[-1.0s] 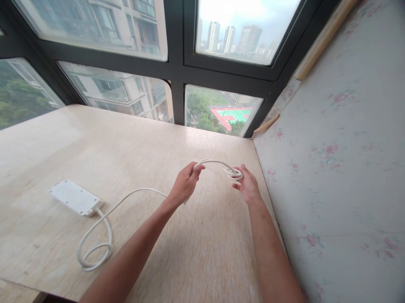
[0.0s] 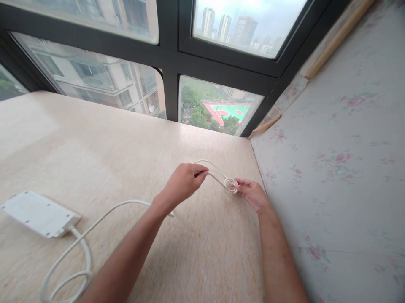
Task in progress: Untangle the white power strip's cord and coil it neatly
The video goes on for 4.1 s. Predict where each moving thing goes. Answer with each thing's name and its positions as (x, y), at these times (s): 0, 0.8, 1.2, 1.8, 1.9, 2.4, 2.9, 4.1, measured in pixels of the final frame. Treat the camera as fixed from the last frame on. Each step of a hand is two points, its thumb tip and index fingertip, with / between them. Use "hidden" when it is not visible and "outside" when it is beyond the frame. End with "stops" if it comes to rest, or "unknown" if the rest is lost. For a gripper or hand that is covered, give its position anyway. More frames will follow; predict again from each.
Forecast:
white power strip with cord: (40, 214) (48, 213) (46, 213) (44, 216) (41, 218) (33, 220) (40, 219) (42, 219)
right hand: (233, 186)/(234, 180) (236, 175)/(241, 173) (260, 167)/(258, 167) (255, 180)/(243, 170) (248, 181)/(236, 171) (232, 190)/(226, 174) (231, 190)/(226, 181) (236, 181)/(234, 178)

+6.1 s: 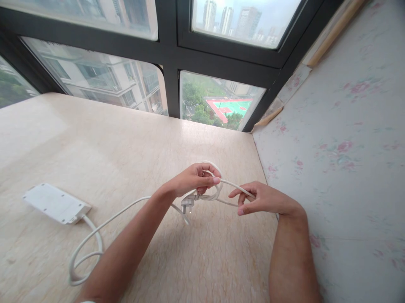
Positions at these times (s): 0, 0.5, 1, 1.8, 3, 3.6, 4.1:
left hand: (222, 181)/(219, 180) (205, 156)/(192, 161) (206, 156)/(202, 153) (210, 162)/(210, 159) (188, 142)/(199, 146) (201, 171)/(213, 161) (196, 173)/(202, 174)
right hand: (238, 213)/(229, 198) (225, 175)/(232, 151) (213, 175)/(209, 176) (229, 172)/(225, 176) (248, 157)/(244, 161) (223, 170)/(225, 162) (234, 172)/(230, 165)

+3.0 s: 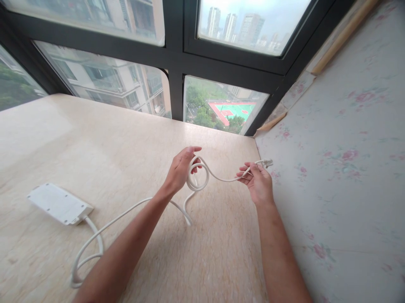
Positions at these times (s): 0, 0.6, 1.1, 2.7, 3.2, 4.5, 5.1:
white power strip with cord: (59, 204) (59, 204) (58, 204) (59, 204) (73, 199) (58, 241) (50, 251)
left hand: (193, 147)/(202, 150) (204, 175)/(216, 165) (198, 177)/(204, 178) (224, 242)/(233, 222) (69, 274)/(97, 238) (135, 270)/(139, 268) (126, 274)/(125, 261)
right hand: (251, 162)/(247, 166) (225, 174)/(227, 166) (236, 176)/(233, 169) (220, 184)/(217, 180) (230, 184)/(226, 180) (147, 261)/(153, 260) (166, 257)/(170, 250)

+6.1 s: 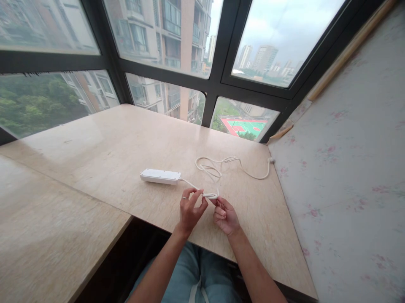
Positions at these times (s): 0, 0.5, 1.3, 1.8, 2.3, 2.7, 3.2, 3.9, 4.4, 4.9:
white power strip with cord: (160, 176) (168, 171) (172, 172) (177, 172) (173, 168) (179, 169) (178, 172) (189, 173) (194, 173) (197, 179)
left hand: (202, 198)/(204, 191) (204, 196)/(208, 191) (202, 193)/(204, 188) (196, 188)/(195, 185) (192, 186)/(194, 182) (200, 190)/(205, 186) (196, 190)/(190, 178) (197, 187)/(194, 184) (193, 188)/(195, 185) (189, 184)/(191, 185)
right hand: (217, 196)/(214, 197) (223, 198)/(227, 193) (215, 193)/(214, 192) (223, 190)/(221, 195) (212, 197)/(215, 187) (202, 196)/(200, 193) (206, 199)/(204, 198) (216, 200)/(218, 197) (203, 200)/(209, 209) (210, 203)/(208, 209)

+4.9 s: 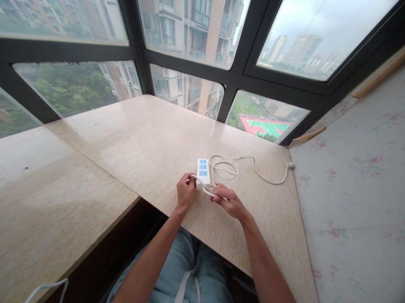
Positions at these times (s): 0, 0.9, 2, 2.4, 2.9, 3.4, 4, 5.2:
white power strip with cord: (203, 172) (208, 174) (213, 188) (209, 187) (212, 189) (215, 186) (220, 187) (256, 174)
left hand: (195, 176)/(197, 177) (210, 190)/(206, 191) (200, 176)/(200, 181) (196, 175)/(196, 180) (202, 179)/(200, 182) (194, 175)/(194, 179) (195, 173)/(196, 178) (193, 173)/(190, 171)
right hand: (212, 197)/(210, 203) (214, 199)/(218, 207) (242, 193)/(233, 201) (230, 191)/(230, 195) (212, 200)/(214, 185) (221, 199)/(222, 183) (228, 200)/(230, 183) (259, 180)/(254, 173)

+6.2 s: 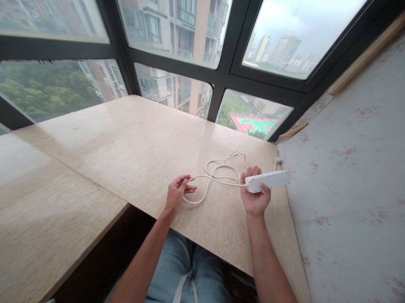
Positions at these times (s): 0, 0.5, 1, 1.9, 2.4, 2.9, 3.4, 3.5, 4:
white power strip with cord: (267, 181) (263, 180) (262, 181) (257, 178) (257, 180) (252, 181) (253, 182) (254, 182) (258, 184)
left hand: (189, 178)/(190, 176) (187, 180)/(184, 181) (182, 179)/(180, 176) (186, 179)/(184, 177) (186, 179)/(183, 176) (185, 179)/(181, 175) (186, 179)/(181, 175) (186, 179)/(180, 174) (200, 190)/(184, 171)
right hand: (262, 183)/(264, 172) (255, 182)/(257, 171) (255, 181)/(256, 172) (250, 184)/(252, 172) (242, 183)/(251, 172) (238, 181)/(246, 172) (240, 180)/(246, 172) (241, 180)/(247, 172) (254, 180)/(253, 176)

